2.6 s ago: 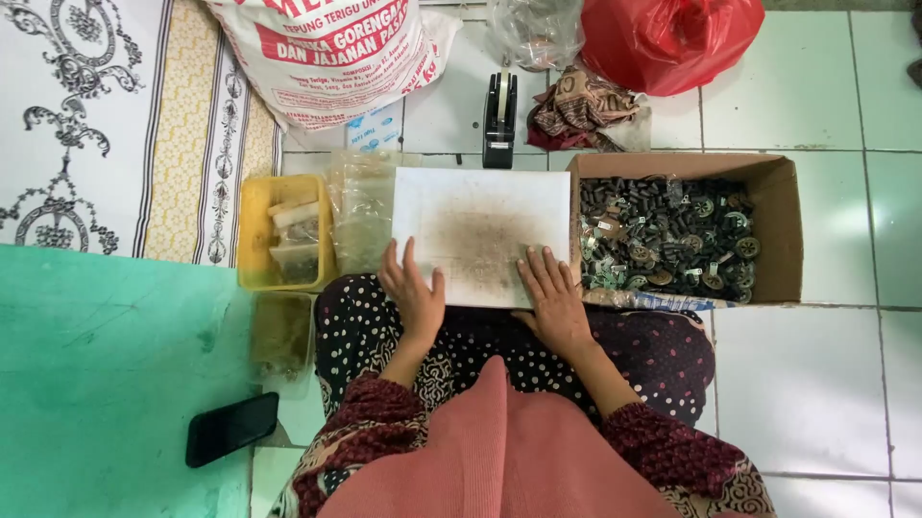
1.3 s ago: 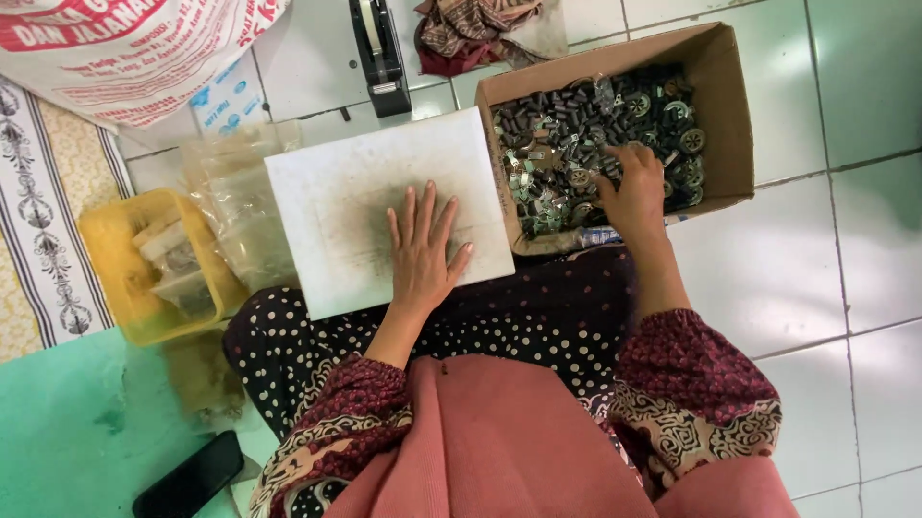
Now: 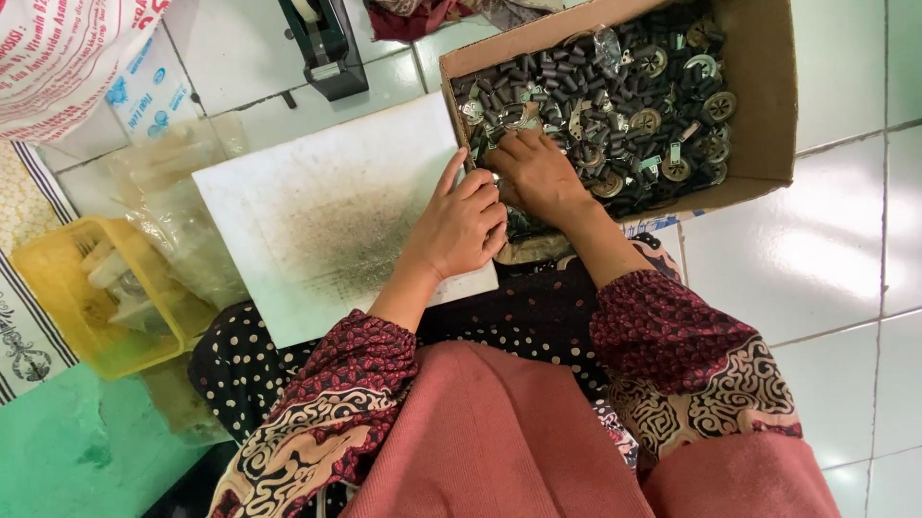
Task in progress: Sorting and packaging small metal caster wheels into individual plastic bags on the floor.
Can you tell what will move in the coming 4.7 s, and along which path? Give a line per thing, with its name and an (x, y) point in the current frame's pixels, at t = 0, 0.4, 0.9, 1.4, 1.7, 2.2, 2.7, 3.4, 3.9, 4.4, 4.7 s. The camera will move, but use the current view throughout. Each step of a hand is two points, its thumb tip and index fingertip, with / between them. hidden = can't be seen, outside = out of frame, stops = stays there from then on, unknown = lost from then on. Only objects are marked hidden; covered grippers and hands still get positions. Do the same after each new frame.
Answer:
small flat metal plates: hidden (506, 170) (490, 173) (467, 179) (386, 259) (359, 247) (331, 234) stops
small flat metal plates: hidden hidden hidden hidden hidden hidden (543, 174) (557, 151) hidden hidden hidden
left hand: (510, 219)/(493, 221) (510, 219)/(494, 223) (509, 219)/(492, 224) (458, 207)/(451, 163) (364, 257)/(381, 225) (364, 247)/(366, 223) (532, 195)/(530, 192) (532, 196)/(544, 183) (530, 181)/(532, 180) (528, 179)/(525, 175) (532, 176)/(532, 170)
right hand: (498, 183)/(494, 161) (501, 187)/(506, 155) (518, 170)/(523, 163) (491, 203)/(482, 191) (397, 288)/(390, 277) (531, 208)/(515, 180) (552, 159)/(541, 150) (578, 146)/(572, 138) (557, 193)/(555, 172) (553, 193)/(555, 182) (549, 182)/(551, 171)

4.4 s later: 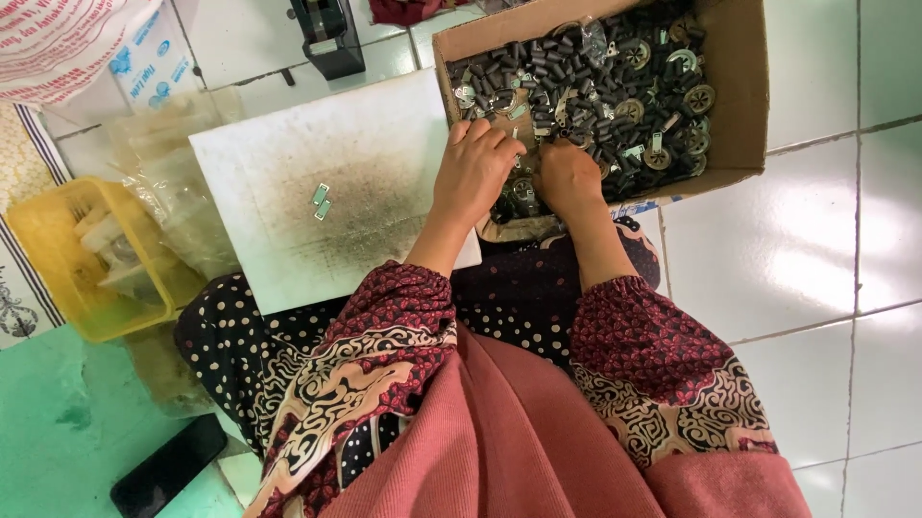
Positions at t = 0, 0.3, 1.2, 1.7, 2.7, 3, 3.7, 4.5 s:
left hand: (516, 155)/(513, 151) (519, 151)/(519, 145) (288, 218)/(284, 193) (300, 221)/(293, 199) (531, 158)/(535, 158) (538, 162)/(544, 159) (514, 129)/(527, 106) (509, 131)/(517, 114)
right hand: (541, 178)/(544, 167) (538, 164)/(540, 154) (349, 214)/(327, 200) (393, 207)/(375, 186) (566, 165)/(561, 159) (573, 172)/(570, 172) (567, 142)/(575, 139) (568, 126)/(573, 113)

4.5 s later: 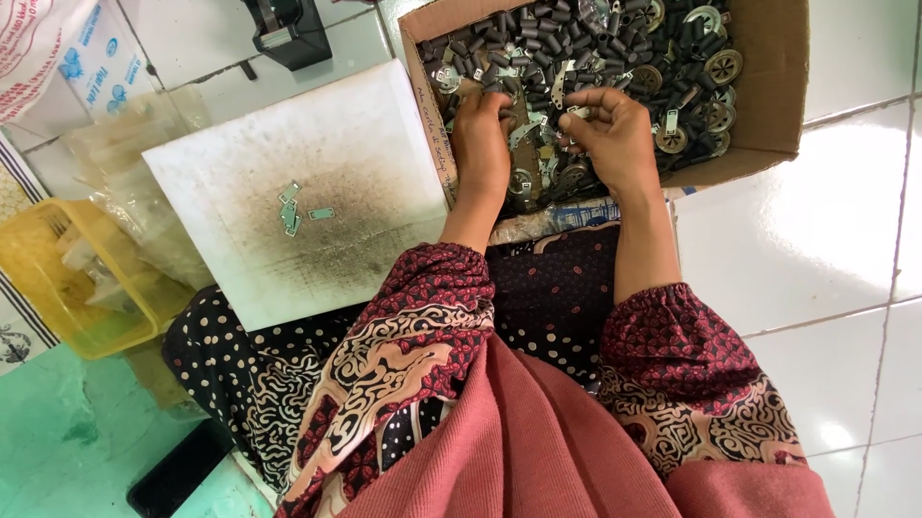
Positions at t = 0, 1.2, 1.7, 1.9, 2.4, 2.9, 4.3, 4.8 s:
small flat metal plates: (290, 211) (290, 211) (290, 211) (290, 211) (299, 227) (302, 229) stops
bunch of small metal plates: (575, 114) (561, 135) (319, 239) (298, 248) hidden hidden hidden hidden
left hand: (498, 121)/(506, 102) (540, 168)/(550, 146) (311, 246)/(309, 233) (279, 249)/(269, 233) (286, 250)/(263, 230) (313, 250)/(270, 227) (548, 162)/(536, 140) (539, 148)/(541, 141)
right hand: (562, 118)/(568, 102) (575, 113)/(572, 102) (337, 245)/(324, 234) (311, 240)/(294, 229) (313, 241)/(292, 222) (313, 228)/(290, 209) (578, 154)/(581, 130) (565, 144)/(573, 135)

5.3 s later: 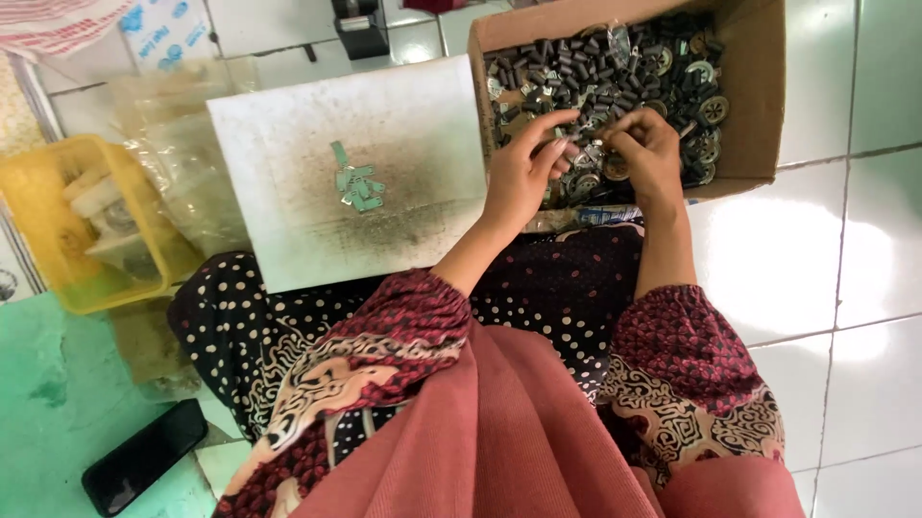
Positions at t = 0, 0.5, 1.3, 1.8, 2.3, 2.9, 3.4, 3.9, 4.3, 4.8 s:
small flat metal pieces: (576, 144) (423, 238) (391, 263) (400, 271) (424, 274) hidden hidden hidden hidden hidden
left hand: (558, 139)/(571, 111) (412, 242)/(424, 217) (377, 259)/(392, 228) (388, 272)/(389, 239) (411, 274)/(426, 254) (460, 236)/(465, 209) (557, 209)/(552, 187) (546, 198)/(550, 165) (548, 180)/(554, 157) (557, 138)/(566, 123)
right hand: (607, 131)/(610, 127) (595, 146)/(603, 141) (395, 272)/(393, 245) (394, 298)/(392, 262) (422, 284)/(431, 271) (602, 149)/(596, 138) (570, 160)/(599, 150) (573, 170)/(583, 156) (574, 149)/(586, 140) (574, 135)/(566, 134)

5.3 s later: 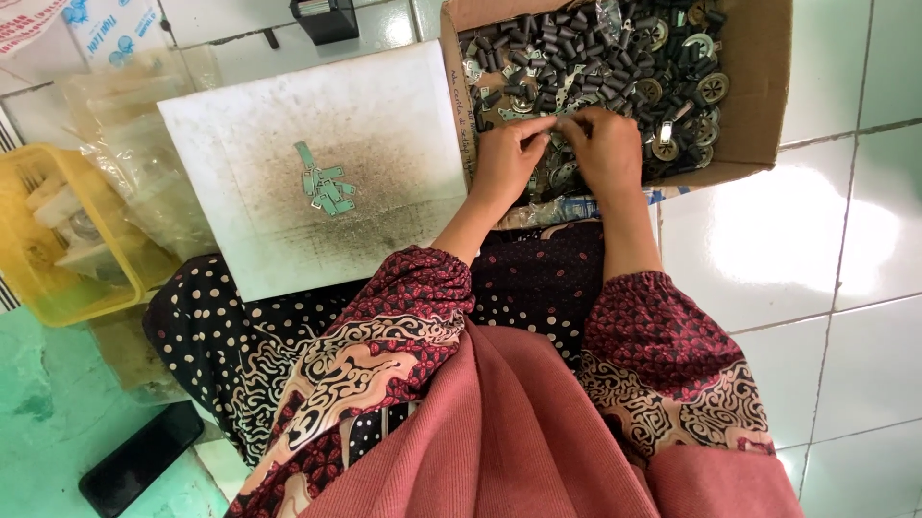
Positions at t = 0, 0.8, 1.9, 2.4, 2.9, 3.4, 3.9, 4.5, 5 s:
small shiny metal plates: (555, 127) (542, 113) (540, 114) hidden hidden hidden hidden hidden hidden
left hand: (545, 138)/(557, 115) (538, 118)/(548, 91) (536, 120)/(547, 93) (403, 225)/(398, 206) (288, 206)/(264, 176) (320, 223)/(257, 178) (321, 218)/(268, 171) (302, 210)/(291, 184) (303, 224)/(285, 193)
right hand: (559, 117)/(566, 123) (572, 126)/(577, 128) (566, 130)/(561, 126) (556, 147)/(560, 138) (511, 136)/(521, 125) (315, 180)/(318, 166) (332, 179)/(315, 164) (338, 192)/(316, 184) (436, 206)/(414, 177)

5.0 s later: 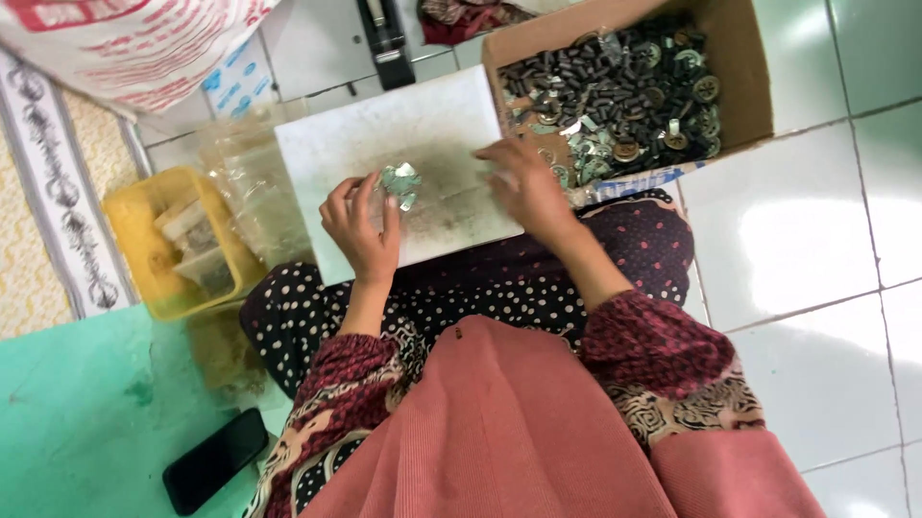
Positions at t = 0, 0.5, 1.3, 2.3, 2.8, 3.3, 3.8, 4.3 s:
small flat metal plates: hidden hidden hidden (598, 128) (596, 114) (430, 176) hidden hidden
left hand: (390, 196)/(377, 173) (581, 171)/(601, 147) (585, 145)/(578, 141) (576, 101)/(572, 97) (594, 111)/(590, 103) (420, 186)/(418, 185) (388, 204)/(377, 184) (408, 208)/(372, 184)
right hand: (492, 182)/(475, 156) (610, 140)/(602, 127) (624, 130)/(623, 126) (599, 127)/(598, 123) (599, 111)/(603, 108) (440, 177)/(447, 173) (425, 176)/(425, 166) (420, 201)/(421, 182)

